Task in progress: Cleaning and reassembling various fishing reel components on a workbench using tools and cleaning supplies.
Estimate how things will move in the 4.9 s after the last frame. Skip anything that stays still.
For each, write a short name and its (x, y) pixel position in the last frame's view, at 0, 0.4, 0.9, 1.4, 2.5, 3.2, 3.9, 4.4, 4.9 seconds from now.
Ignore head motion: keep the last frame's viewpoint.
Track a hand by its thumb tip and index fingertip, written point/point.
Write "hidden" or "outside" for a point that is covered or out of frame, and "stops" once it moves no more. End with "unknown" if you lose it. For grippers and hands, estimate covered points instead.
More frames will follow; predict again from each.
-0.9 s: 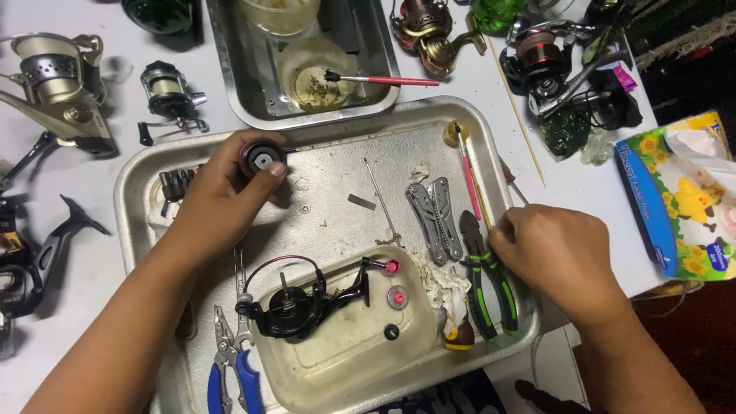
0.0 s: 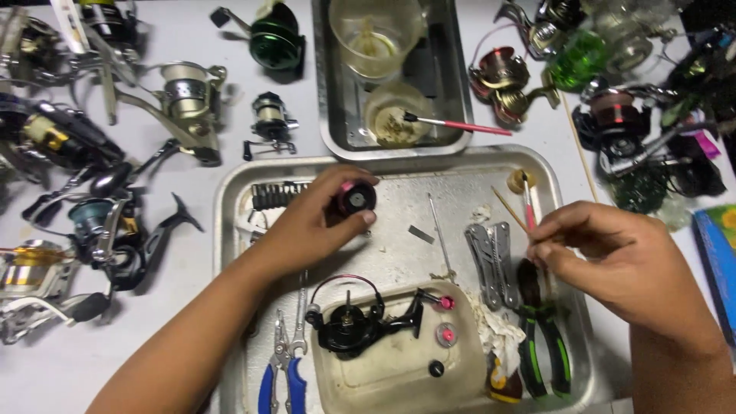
black and magenta reel spool: (357, 199) (357, 201) (361, 202) (362, 206) (368, 213) (365, 208) (401, 216) (405, 210) (403, 220)
short thin wooden stick: (517, 219) (464, 156) (426, 201) (415, 214) (420, 184) (500, 161) (549, 240) (549, 240) hidden
crumpled stained white tissue: (499, 336) (499, 336) (499, 336) (499, 336) (499, 336) (499, 336) (499, 336) (499, 336) (497, 239)
left hand: (373, 216)/(377, 184) (371, 223)/(385, 180) (375, 229)/(388, 181) (375, 232)/(390, 191) (381, 239)/(392, 192) (377, 233)/(385, 193) (410, 251)/(412, 200) (411, 239)/(409, 192) (308, 150)/(422, 145)
right hand: (536, 254)/(536, 241) (470, 190)/(469, 169) (424, 201)/(417, 197) (409, 216)/(404, 210) (423, 176)/(414, 176) (497, 157)/(490, 154) (572, 233)/(562, 217) (509, 361)/(491, 306) (532, 260)/(537, 249)

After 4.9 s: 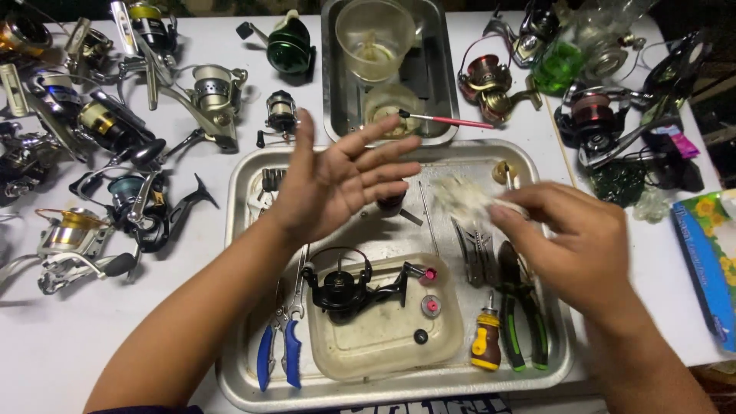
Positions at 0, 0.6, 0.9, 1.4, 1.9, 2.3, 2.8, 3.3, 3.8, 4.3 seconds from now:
crumpled stained white tissue: (462, 200) (390, 156) (402, 152) (411, 140) (423, 130) (436, 103) (389, 127) (384, 136) (410, 175) (406, 185)
left hand: (302, 114)/(401, 123) (392, 150)/(406, 144) (400, 166)/(408, 152) (392, 171)/(409, 154) (382, 168)/(418, 145) (414, 216)/(411, 128) (380, 146)/(386, 143) (394, 157)/(382, 178) (392, 171)/(381, 183) (381, 138)/(413, 127)
right hand: (490, 216)/(496, 208) (403, 157)/(405, 140) (413, 154)/(413, 149) (422, 152)/(420, 144) (432, 133)/(433, 119) (442, 110)/(448, 100) (401, 157)/(398, 150) (404, 162)/(398, 158) (427, 175)/(417, 166) (417, 192)/(417, 188)

